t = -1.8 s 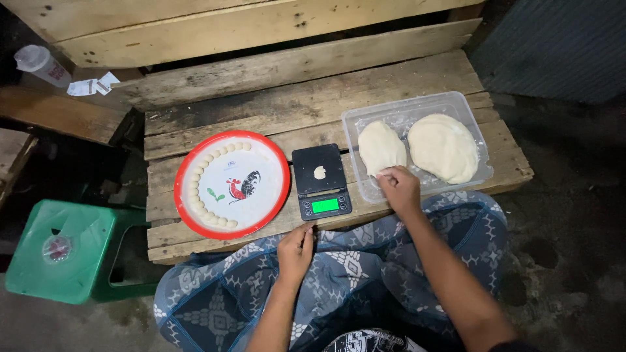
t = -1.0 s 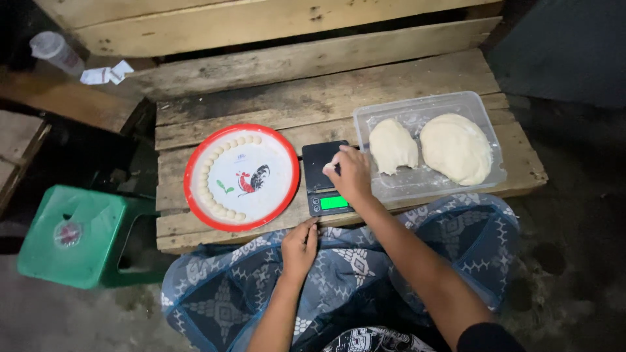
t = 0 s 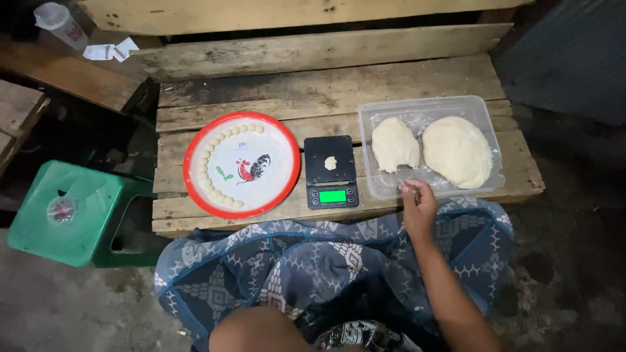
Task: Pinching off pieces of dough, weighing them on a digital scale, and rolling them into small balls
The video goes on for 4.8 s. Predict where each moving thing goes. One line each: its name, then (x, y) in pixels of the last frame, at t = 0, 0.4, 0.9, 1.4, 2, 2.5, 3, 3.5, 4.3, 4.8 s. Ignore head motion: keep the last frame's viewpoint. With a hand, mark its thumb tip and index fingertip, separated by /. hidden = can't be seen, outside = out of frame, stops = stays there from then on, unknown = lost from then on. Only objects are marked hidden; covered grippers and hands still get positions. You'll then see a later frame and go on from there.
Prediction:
left hand: (365, 285)/(363, 285) (375, 322)/(386, 316) (346, 266)/(348, 271) (323, 188)/(321, 181) (332, 169)/(330, 170) (350, 188)/(347, 169) (350, 264)/(340, 270) (345, 254)/(344, 253) stops
right hand: (406, 187)/(407, 183) (402, 187)/(402, 182) (368, 186)/(368, 176) (334, 164)/(332, 162) (345, 170)/(346, 169) (379, 168)/(387, 163) (391, 200)/(401, 197) (379, 207)/(385, 202) (387, 196)/(386, 189) (390, 172)/(395, 174)

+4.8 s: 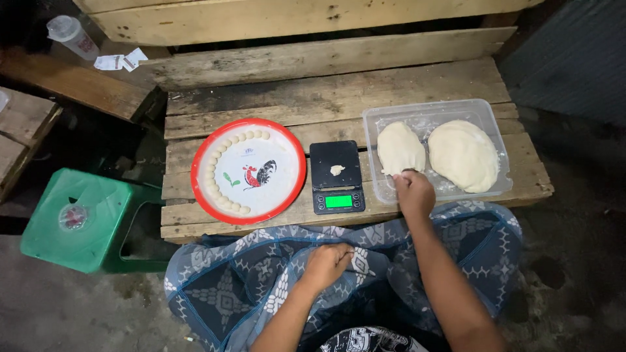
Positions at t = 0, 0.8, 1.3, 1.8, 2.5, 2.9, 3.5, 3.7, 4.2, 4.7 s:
left hand: (351, 255)/(353, 254) (352, 254)/(353, 253) (351, 254)/(353, 254) (346, 241)/(351, 238) (313, 217)/(335, 210) (348, 249)/(354, 249) (344, 275)/(370, 231) (340, 261)/(364, 223) (358, 264)/(363, 225) (358, 267)/(366, 235)
right hand: (397, 176)/(402, 177) (391, 176)/(397, 176) (334, 172)/(339, 169) (345, 168)/(346, 164) (336, 193)/(334, 183) (353, 252)/(362, 213) (377, 299)/(382, 241) (373, 313)/(376, 256) (365, 304)/(364, 270) (359, 281)/(374, 254)

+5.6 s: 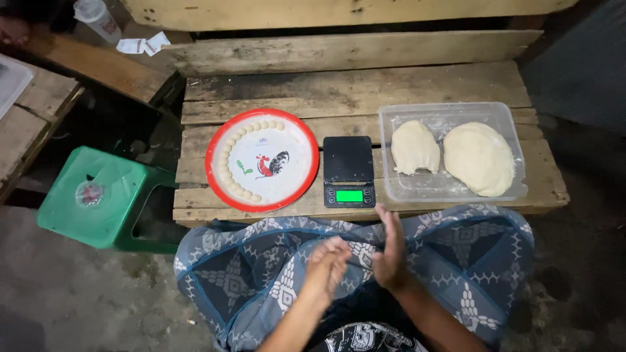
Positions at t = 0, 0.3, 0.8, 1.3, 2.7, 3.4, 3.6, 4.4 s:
small dough piece: hidden hidden hidden hidden hidden (361, 164) (353, 161) (347, 162)
left hand: (340, 254)/(341, 242) (279, 205)/(271, 199) (267, 203)/(268, 196) (264, 204)/(267, 198) (410, 236)/(410, 205) (411, 236)/(409, 218) (409, 234)/(409, 217) (399, 255)/(403, 239)
right hand: (376, 257)/(383, 214) (373, 240)/(382, 207) (373, 230)/(379, 205) (368, 225)/(371, 207) (407, 185)/(407, 181) (365, 156)/(368, 141) (353, 159)/(358, 143) (416, 186)/(420, 176)

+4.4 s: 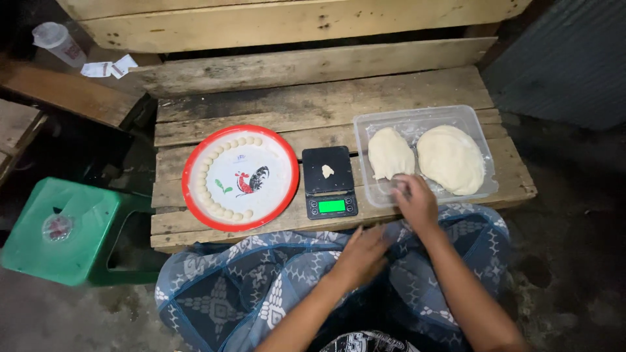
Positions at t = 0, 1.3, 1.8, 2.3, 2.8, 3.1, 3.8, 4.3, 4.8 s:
left hand: (386, 257)/(388, 241) (344, 248)/(347, 248) (343, 249)/(346, 246) (343, 240)/(359, 237) (362, 252)/(379, 255) (353, 248)/(358, 259) (346, 243)/(349, 235) stops
right hand: (395, 188)/(398, 178) (386, 186)/(385, 184) (327, 169)/(331, 166) (348, 267)/(344, 238) (361, 275)/(326, 265) (359, 244)/(345, 246) (389, 179)/(389, 177) (344, 167)/(340, 170) (362, 171)/(364, 167)

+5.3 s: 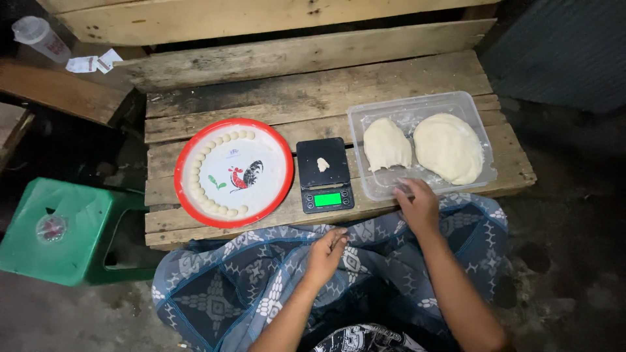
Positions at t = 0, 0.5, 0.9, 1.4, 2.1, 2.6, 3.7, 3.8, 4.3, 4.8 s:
left hand: (344, 240)/(347, 231) (344, 239)/(347, 232) (345, 240)/(349, 232) (343, 240)/(348, 232) (345, 241)/(350, 233) (314, 204)/(317, 201) (325, 167)/(324, 154) (323, 168)/(324, 154) (302, 220)/(308, 222) (300, 215)/(305, 218)
right hand: (396, 187)/(400, 179) (384, 168)/(386, 168) (362, 171)/(355, 171) (332, 155)/(339, 157) (404, 185)/(402, 181) (392, 187)/(392, 181) (384, 163)/(387, 167) (382, 163)/(392, 165) (393, 195)/(393, 194) (390, 187)/(380, 198)

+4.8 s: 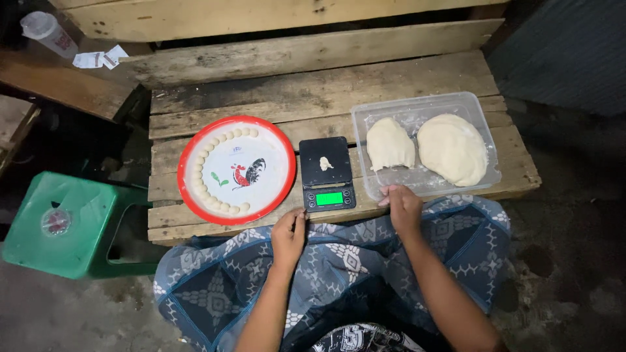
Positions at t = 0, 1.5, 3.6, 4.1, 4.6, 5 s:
small dough piece: (326, 163) (344, 179) hidden (360, 265) hidden hidden
left hand: (300, 213)/(305, 215) (348, 181)/(341, 180) (359, 255)/(367, 251) (358, 256)/(370, 239) (342, 256)/(349, 256) (320, 255)/(316, 238)
right hand: (391, 186)/(381, 197) (385, 189)/(379, 178) (342, 253)/(356, 228) (365, 249)/(373, 218) (336, 293)/(334, 252) (384, 209)/(406, 192)

